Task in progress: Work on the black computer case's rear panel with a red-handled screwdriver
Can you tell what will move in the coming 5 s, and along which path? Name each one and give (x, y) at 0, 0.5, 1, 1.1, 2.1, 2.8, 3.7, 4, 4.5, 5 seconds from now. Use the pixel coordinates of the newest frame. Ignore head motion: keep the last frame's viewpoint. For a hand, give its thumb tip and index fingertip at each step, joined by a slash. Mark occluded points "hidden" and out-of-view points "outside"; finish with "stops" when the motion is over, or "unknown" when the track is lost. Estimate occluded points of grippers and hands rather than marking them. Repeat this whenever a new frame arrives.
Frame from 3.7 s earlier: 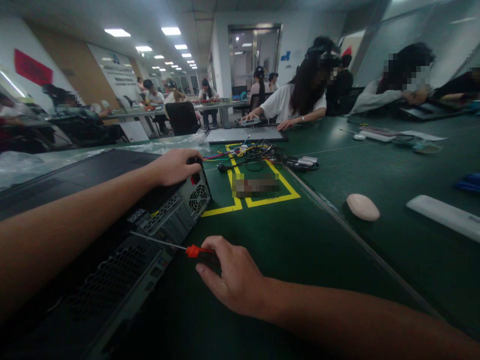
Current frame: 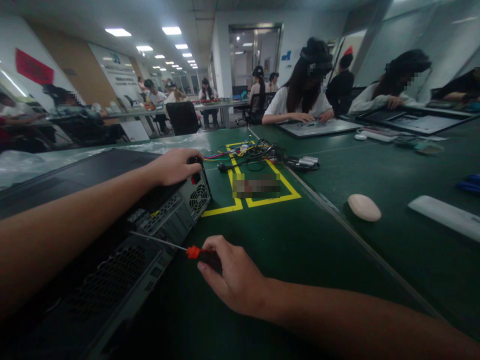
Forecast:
red and black handled screwdriver: (191, 252) (191, 252) (191, 252) (191, 252) (191, 252) (191, 251) (193, 246) (192, 247) (194, 246) (195, 242)
right hand: (201, 266)/(201, 257) (198, 267)/(199, 257) (199, 264)/(198, 256) (199, 262)/(197, 256) (199, 265)/(201, 256) (199, 258)/(199, 255) (202, 256)/(201, 248) (200, 261)/(201, 244) (205, 256)/(205, 247) (206, 251)/(205, 241)

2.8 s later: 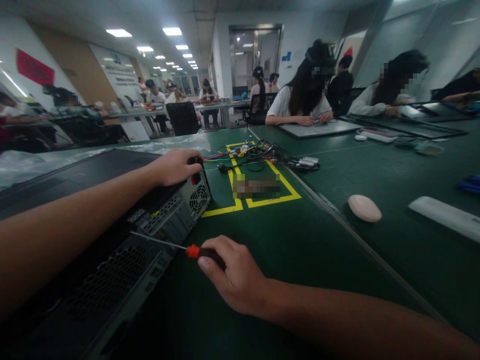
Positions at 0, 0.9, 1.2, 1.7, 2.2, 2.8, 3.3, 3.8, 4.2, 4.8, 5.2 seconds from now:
red and black handled screwdriver: (191, 251) (193, 246) (192, 247) (194, 246) (196, 242) (196, 244) (195, 244) (195, 245) stops
right hand: (200, 258)/(199, 255) (202, 257)/(201, 248) (200, 262)/(201, 244) (205, 257)/(205, 248) (206, 252)/(205, 242) (205, 253)/(204, 243) (207, 254)/(205, 244) (206, 256)/(205, 245) (205, 257)/(204, 245) (203, 261)/(204, 248) (203, 259)/(203, 249)

